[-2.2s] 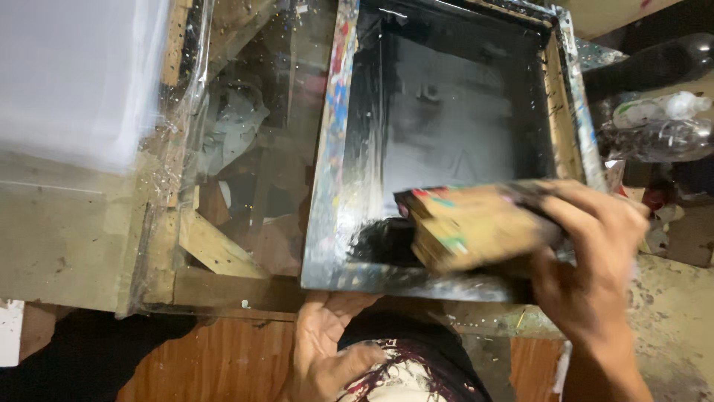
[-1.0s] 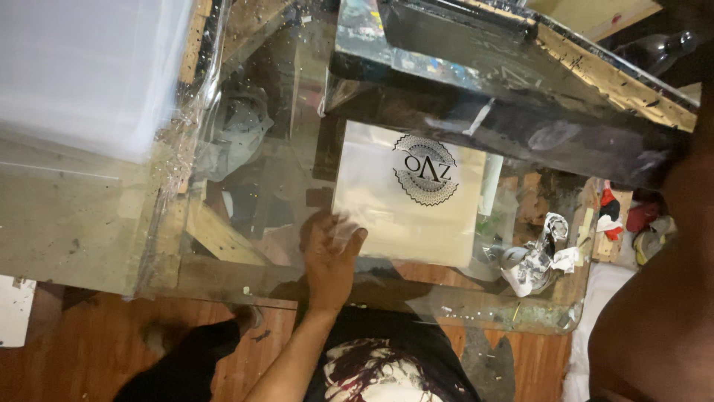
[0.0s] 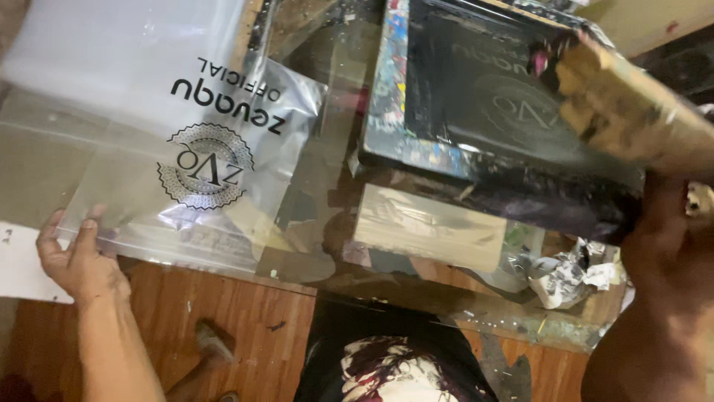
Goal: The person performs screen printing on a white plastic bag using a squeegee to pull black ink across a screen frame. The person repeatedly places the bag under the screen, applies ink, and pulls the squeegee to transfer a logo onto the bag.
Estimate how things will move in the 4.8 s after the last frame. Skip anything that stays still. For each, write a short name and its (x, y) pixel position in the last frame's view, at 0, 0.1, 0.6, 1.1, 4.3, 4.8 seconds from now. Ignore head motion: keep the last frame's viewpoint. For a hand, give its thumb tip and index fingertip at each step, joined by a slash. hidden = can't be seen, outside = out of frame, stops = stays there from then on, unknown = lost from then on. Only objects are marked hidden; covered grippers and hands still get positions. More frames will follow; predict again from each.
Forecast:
paint-stained screen printing frame: (513, 106) (506, 111) (475, 138) (462, 140) hidden hidden
wooden squeegee: hidden (623, 144) (511, 212) (465, 224) hidden hidden
translucent plastic bag with black logo: (206, 151) (194, 150) (187, 153) stops
translucent plastic bag with black logo: hidden hidden hidden hidden (275, 159) outside
left hand: (96, 231)/(61, 221) (98, 237)/(52, 236) (397, 288)/(371, 280) (383, 273)/(367, 270) (118, 183)/(115, 151) outside

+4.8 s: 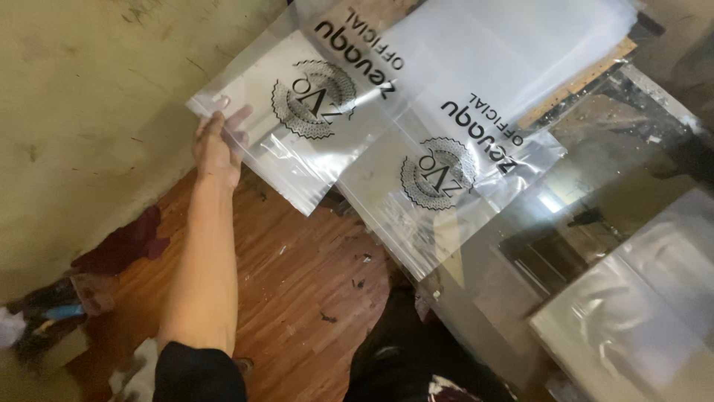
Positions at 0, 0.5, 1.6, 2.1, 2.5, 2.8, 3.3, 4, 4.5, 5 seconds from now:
paint-stained screen printing frame: hidden hidden (710, 314) outside (706, 311) (699, 309) (706, 307) outside outside outside
wooden squeegee: hidden hidden outside outside (684, 398) (690, 383) outside outside outside outside
translucent plastic bag with black logo: (318, 95) (309, 104) (393, 127) hidden hidden hidden hidden hidden hidden hidden
left hand: (219, 120)/(224, 114) (238, 138)/(222, 138) (538, 369)/(520, 358) (536, 365)/(510, 356) (533, 354)/(513, 344) (538, 360)/(518, 349) (546, 363)/(540, 372) outside (576, 342)/(563, 302) (606, 348)/(599, 326)

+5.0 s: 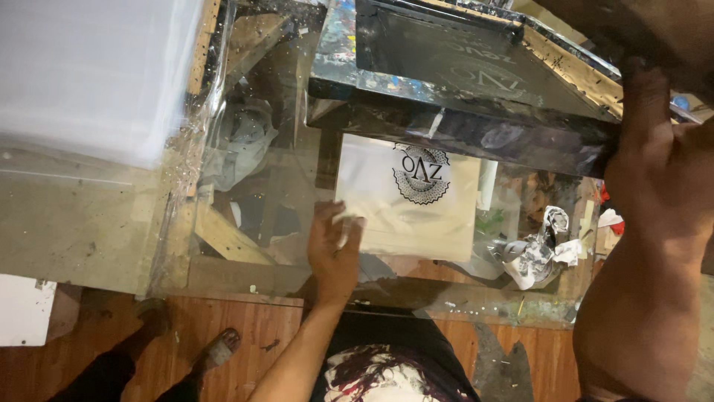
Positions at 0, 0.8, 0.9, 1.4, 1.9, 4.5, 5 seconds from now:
paint-stained screen printing frame: (480, 78) (463, 103) (461, 107) (434, 134) (422, 139) hidden (448, 104)
wooden squeegee: (647, 33) (609, 90) (553, 93) (464, 210) (432, 218) hidden (530, 142)
translucent plastic bag with black logo: (415, 170) (199, 164) (184, 173) (175, 254) (175, 254) hidden hidden
translucent plastic bag with black logo: hidden hidden hidden hidden hidden (363, 199) (207, 182)
left hand: (360, 228)/(346, 216) (113, 257)/(83, 243) (104, 270)/(65, 262) (351, 276)/(346, 273) (349, 269)/(337, 276) (270, 224)/(259, 221) (159, 268)/(84, 268)
right hand: (649, 63)/(666, 63) (606, 110)/(641, 88) (584, 127)/(625, 108) (477, 235)/(473, 208) (430, 229)/(423, 204) unknown

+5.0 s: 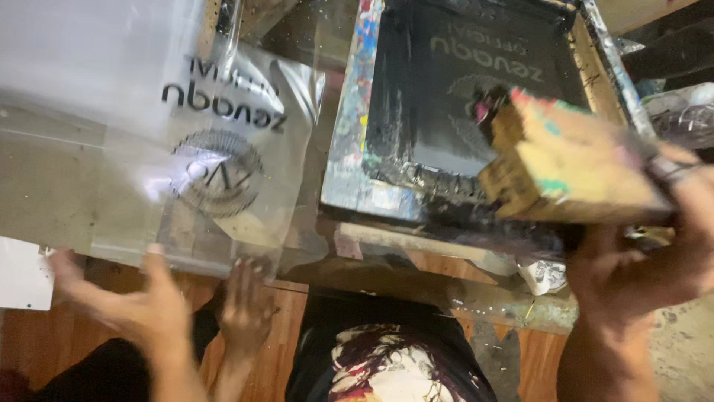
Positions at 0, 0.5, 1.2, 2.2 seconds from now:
paint-stained screen printing frame: (491, 106) (453, 128) (446, 126) (447, 127)
wooden squeegee: (586, 162) (506, 121) (480, 60) (459, 187)
translucent plastic bag with black logo: (212, 162) (92, 304) hidden hidden
left hand: (158, 256)/(77, 255) (369, 284)/(347, 279) (368, 278)/(352, 272) (362, 262)/(358, 267)
right hand: (622, 188)/(664, 174) (513, 148)/(516, 116) (476, 78)/(473, 56) (455, 205)/(451, 174)

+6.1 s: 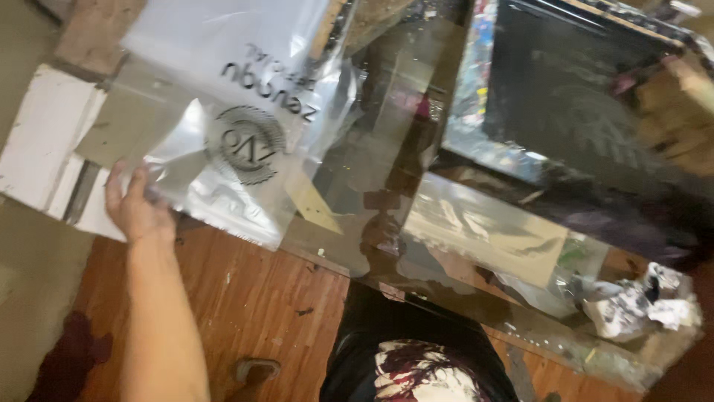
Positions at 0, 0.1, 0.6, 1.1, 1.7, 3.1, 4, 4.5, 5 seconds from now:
paint-stained screen printing frame: (580, 123) (570, 124) (545, 145) (525, 147) (525, 147) (623, 108) hidden hidden (576, 112)
wooden squeegee: (675, 112) (671, 156) (580, 220) (528, 217) (562, 113) outside hidden hidden (656, 179)
translucent plastic bag with black logo: hidden hidden hidden hidden hidden (503, 186) (502, 169) (401, 149) (242, 152)
left hand: (150, 175)/(120, 169) (142, 186)/(102, 194) (427, 269)/(404, 276) (418, 262)/(405, 265) (418, 263)/(422, 268) (428, 234)/(412, 205) (445, 218)/(451, 197) (298, 175)/(306, 151) (155, 220)/(140, 215)
right hand: (653, 69)/(655, 45) (688, 169)/(713, 140) (577, 240)/(585, 206) (519, 233)/(528, 202) (553, 136)/(569, 94) outside unknown

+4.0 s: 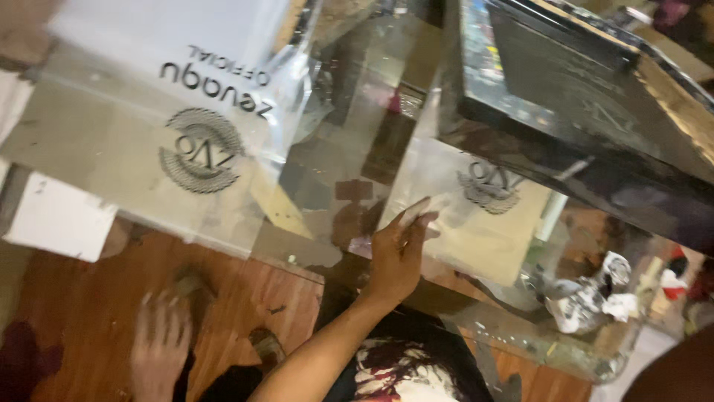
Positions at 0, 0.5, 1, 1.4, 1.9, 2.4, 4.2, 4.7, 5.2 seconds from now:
paint-stained screen printing frame: hidden hidden (555, 130) (526, 145) (501, 153) (499, 148) hidden hidden (584, 119)
wooden squeegee: hidden hidden (628, 201) (540, 224) (501, 219) (522, 152) hidden hidden outside
translucent plastic bag with black logo: (480, 179) (380, 160) (209, 155) (219, 168) (219, 168) hidden hidden hidden hidden
translucent plastic bag with black logo: hidden hidden hidden hidden hidden hidden (484, 180) (481, 189) (275, 104)
left hand: (424, 227)/(430, 206) (272, 188)/(280, 161) (109, 232)/(92, 226) (409, 288)/(394, 265) (392, 266)/(384, 267) (384, 266)/(382, 268) (407, 231)/(405, 218) (415, 227)/(415, 208) (185, 186)/(160, 165)

